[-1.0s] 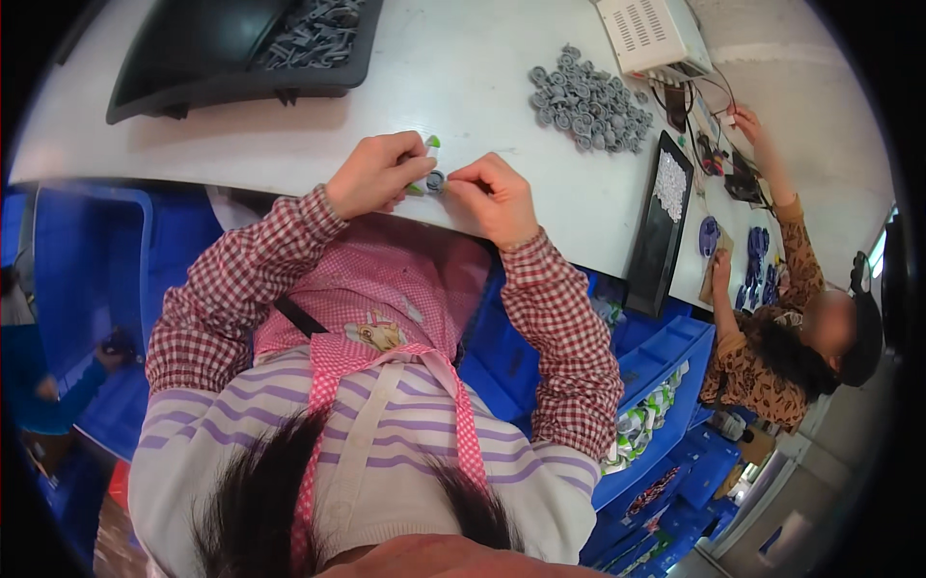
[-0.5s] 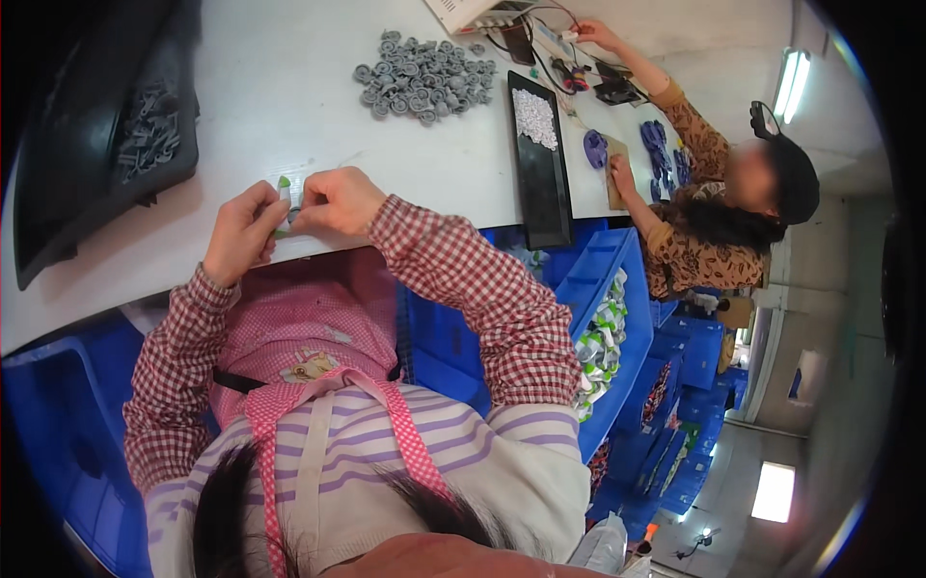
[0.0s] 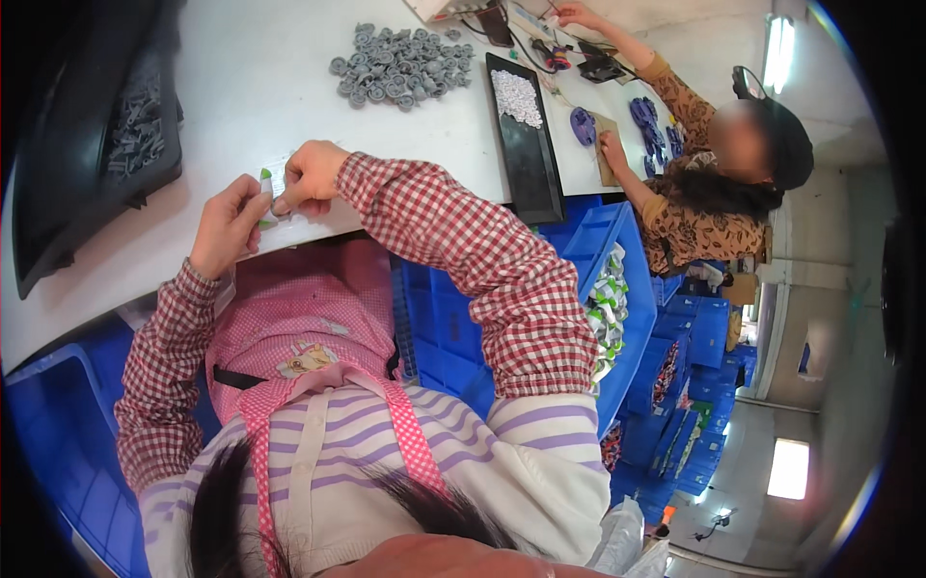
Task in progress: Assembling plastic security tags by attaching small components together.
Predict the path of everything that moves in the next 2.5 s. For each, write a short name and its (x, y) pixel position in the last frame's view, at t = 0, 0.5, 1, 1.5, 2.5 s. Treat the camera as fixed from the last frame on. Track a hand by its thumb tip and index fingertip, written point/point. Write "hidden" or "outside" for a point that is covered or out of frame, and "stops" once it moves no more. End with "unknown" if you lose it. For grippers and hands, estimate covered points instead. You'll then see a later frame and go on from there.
white and green plastic security tag: (269, 199) (215, 250) (122, 108) (119, 125) (116, 160)
left hand: (266, 198)/(263, 209) (211, 246)/(213, 251) (122, 127)/(116, 128) (118, 137)/(112, 142) (116, 172)/(115, 176)
right hand: (284, 217)/(299, 206) (283, 177)/(295, 182) (287, 177)/(294, 180) (288, 173)/(292, 178) (290, 206)/(292, 191)

